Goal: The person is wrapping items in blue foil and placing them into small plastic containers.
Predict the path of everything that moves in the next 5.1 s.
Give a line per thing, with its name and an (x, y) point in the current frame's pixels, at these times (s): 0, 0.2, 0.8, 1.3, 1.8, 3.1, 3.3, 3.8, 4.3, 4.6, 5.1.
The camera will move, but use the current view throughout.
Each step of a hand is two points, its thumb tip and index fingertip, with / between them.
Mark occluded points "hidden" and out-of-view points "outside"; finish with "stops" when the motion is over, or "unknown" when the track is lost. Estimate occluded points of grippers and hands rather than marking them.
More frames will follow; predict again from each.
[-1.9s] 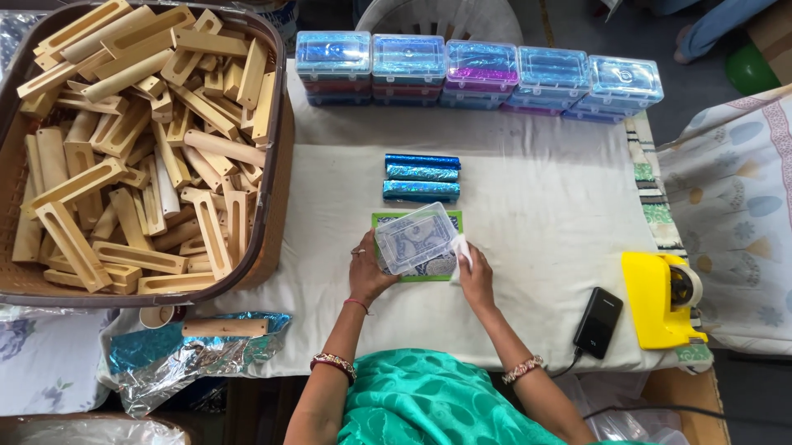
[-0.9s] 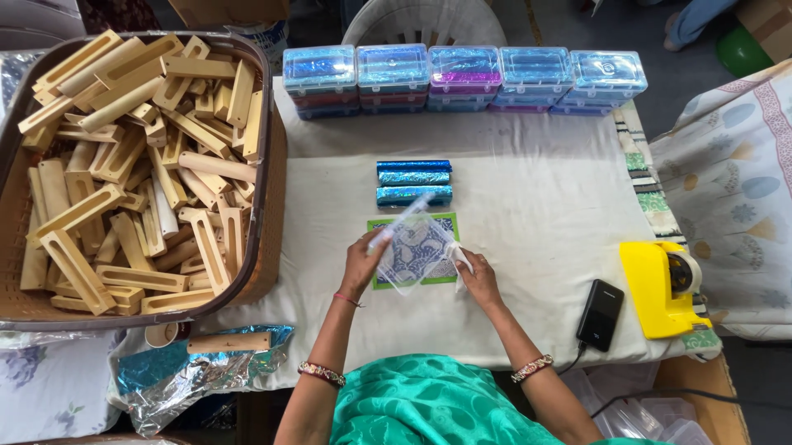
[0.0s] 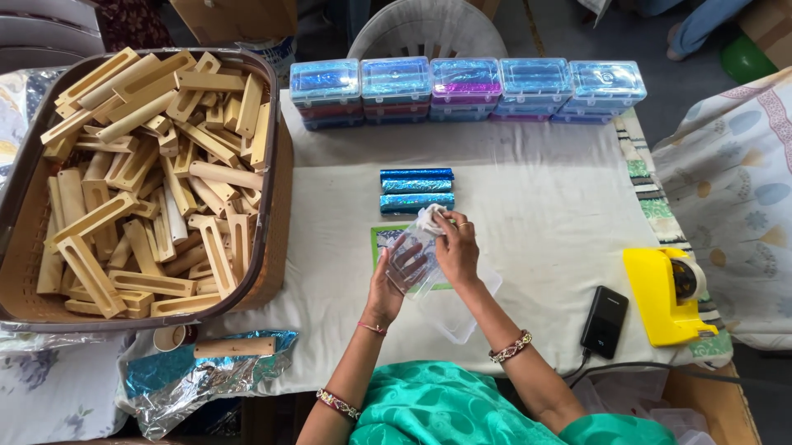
clear plastic hinged box: (431, 274) (435, 260) (429, 258) (428, 254) (425, 261) (413, 242) (413, 236) (409, 237) (414, 249) stops
white wiping cloth: (429, 219) (403, 245) (423, 250) (400, 257) (417, 273) (399, 266) (423, 236) (419, 261) (413, 285) (415, 267) (442, 241)
left hand: (381, 248)/(404, 235) (381, 248)/(400, 239) (384, 245)/(404, 231) (383, 242)/(411, 238) (383, 249)/(401, 238) (383, 251)/(394, 251) (397, 248)/(399, 241) (394, 249)/(400, 246) (399, 257)/(401, 245) stops
right hand: (439, 239)/(433, 215) (415, 262)/(406, 242) (433, 259)/(433, 240) (408, 282)/(396, 264) (421, 282)/(412, 275) (413, 292)/(393, 276) (428, 251)/(422, 229) (414, 294)/(408, 272) (406, 278)/(399, 273) (410, 295)/(403, 283) (430, 258)/(420, 236)

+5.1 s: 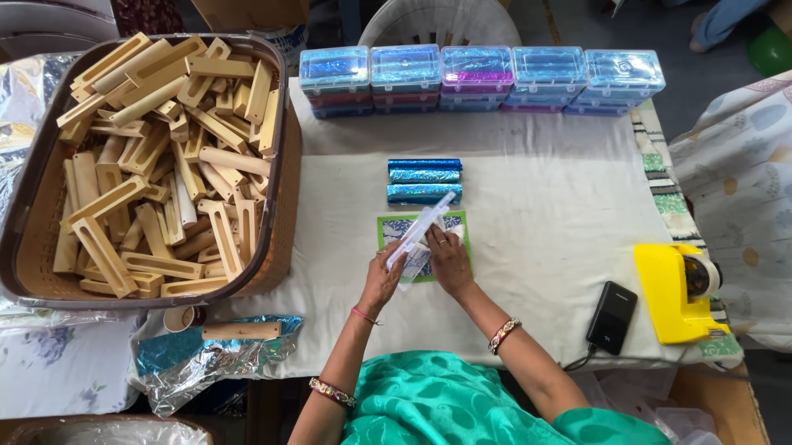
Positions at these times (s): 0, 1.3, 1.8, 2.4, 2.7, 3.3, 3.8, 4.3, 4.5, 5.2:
white wiping cloth: (448, 234) (419, 260) (432, 233) (427, 246) (423, 252) (429, 234) (433, 227) (427, 256) (419, 268) (412, 289)
right hand: (435, 250)/(426, 228) (404, 281)/(400, 270) (413, 263)/(414, 237) (424, 235)/(430, 224) (420, 250)/(414, 239) (416, 262)/(424, 233) (431, 244)/(431, 224) (422, 285)/(413, 261) (419, 295)/(407, 273) (413, 277)/(407, 269)

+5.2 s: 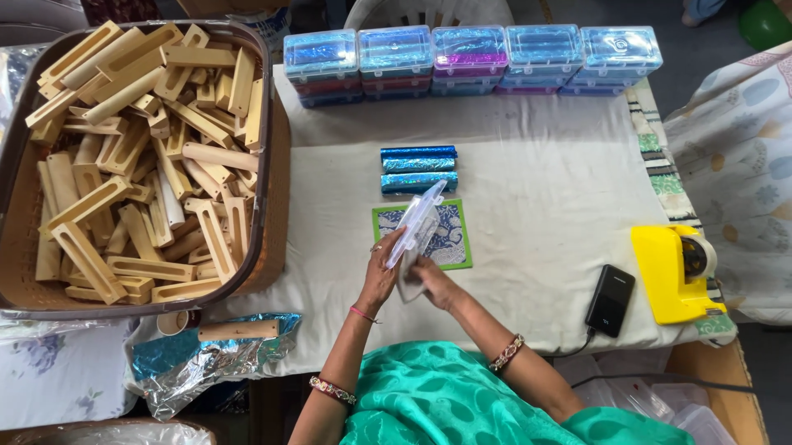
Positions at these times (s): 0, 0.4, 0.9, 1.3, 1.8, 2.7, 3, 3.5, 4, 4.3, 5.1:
white wiping cloth: (410, 279) (415, 254) (420, 233) (431, 218) (424, 226) (425, 234) (418, 239) (432, 229) (415, 248) (430, 236) (428, 251)
right hand: (410, 267)/(404, 260) (419, 279)/(401, 268) (406, 269)/(400, 246) (420, 239)/(413, 216) (416, 254)/(419, 230) (425, 247)/(417, 238) (416, 250)/(412, 238) (422, 258)/(409, 242) (415, 274)/(402, 248) (437, 252)/(425, 239) (422, 277)/(408, 262)

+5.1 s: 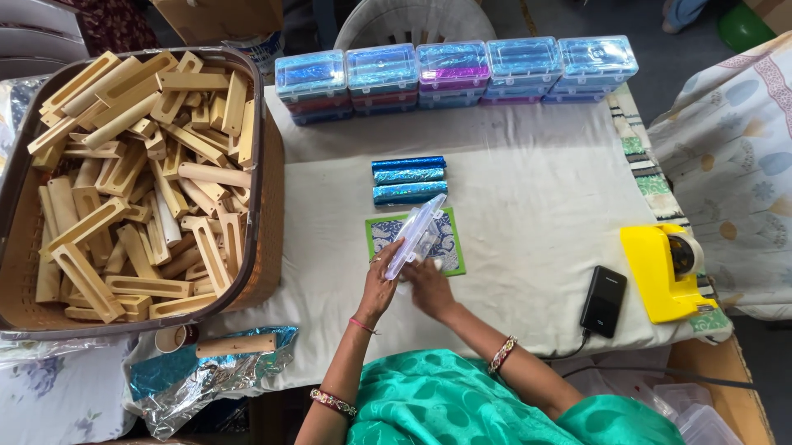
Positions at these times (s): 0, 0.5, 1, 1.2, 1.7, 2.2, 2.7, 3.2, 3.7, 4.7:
clear plastic hinged box: (417, 240) (393, 251) (387, 238) (393, 272) (397, 283) (397, 283) (395, 280) (373, 257) (373, 246) (371, 249)
white wiping cloth: (421, 260) (476, 271) (491, 285) (490, 283) (419, 244) (398, 233) (392, 249) (514, 236) (521, 242) (521, 242)
left hand: (402, 265)/(403, 239) (363, 249)/(375, 244) (363, 270)/(341, 253) (357, 292)/(349, 264) (359, 289)/(359, 269) (357, 292)/(357, 270) (356, 292)/(353, 266) (342, 288)/(335, 272) (350, 285)/(337, 273) (349, 285)/(339, 272)
right hand: (417, 286)/(402, 271) (479, 284)/(474, 262) (496, 294)/(492, 278) (495, 292)/(490, 276) (426, 260)/(413, 242) (402, 253)/(387, 235) (403, 266)/(378, 257) (499, 256)/(496, 235) (418, 207)/(414, 192) (417, 204)/(411, 184)

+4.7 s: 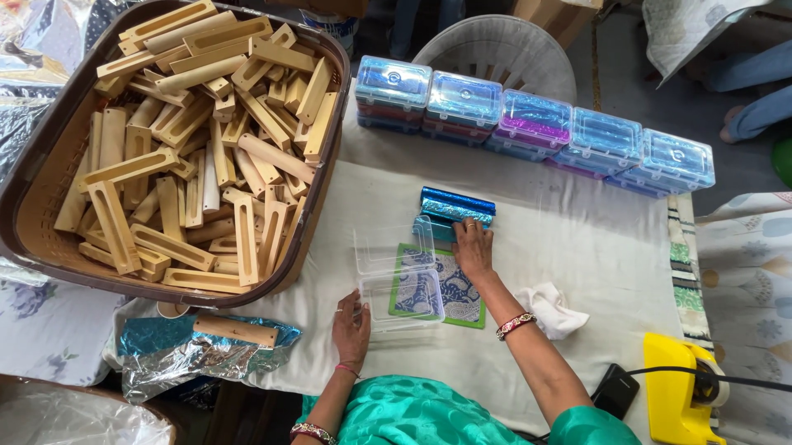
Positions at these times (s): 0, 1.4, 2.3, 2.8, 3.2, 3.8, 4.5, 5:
clear plastic hinged box: (398, 277) (401, 274) (399, 271) (403, 269) (405, 265) stops
light blue foil-wrapped roll: (448, 232) (400, 288) (397, 283) (403, 281) (405, 276) (404, 272) (399, 268) (399, 268)
left hand: (366, 307)/(360, 290) (364, 299)/(363, 285) (367, 297)/(363, 283) (376, 296)/(376, 276) (370, 291)/(373, 267) (370, 288)/(369, 267) (367, 290)/(363, 267) (367, 291)/(362, 267)
right hand: (455, 244)/(456, 223) (414, 302)/(408, 283) (410, 291)/(401, 274) (434, 289)/(439, 271) (432, 284)/(438, 265) (434, 280)/(436, 269) (460, 230)/(463, 209) (460, 232)/(460, 213)

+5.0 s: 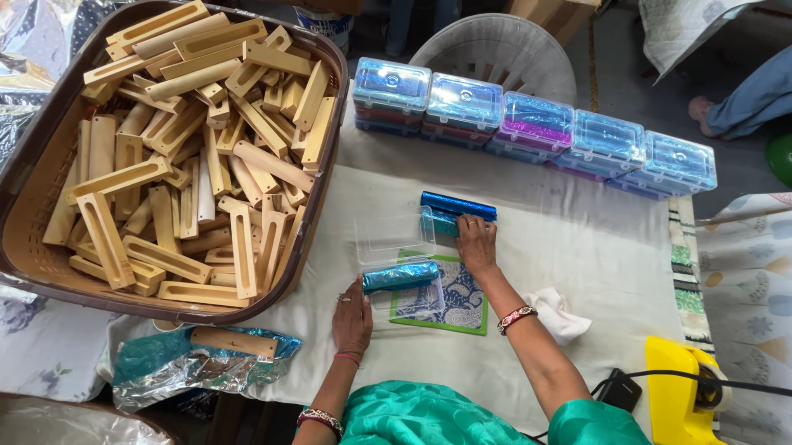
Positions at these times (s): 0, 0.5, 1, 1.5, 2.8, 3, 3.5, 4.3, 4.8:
light blue foil-wrapped roll: (454, 224) (454, 231) (452, 292) (395, 297) (403, 287) stops
left hand: (365, 298)/(360, 274) (363, 297)/(359, 273) (362, 299)/(357, 276) (372, 301)/(358, 276) (384, 299)/(371, 277) (382, 296)/(370, 276) (380, 295)/(379, 282) stops
right hand: (459, 237)/(458, 218) (464, 237)/(461, 218) (460, 300)/(444, 281) (408, 306)/(398, 290) (433, 294)/(435, 273) (433, 295)/(428, 276) (430, 291)/(431, 274) (467, 222)/(468, 209) (450, 221)/(449, 197)

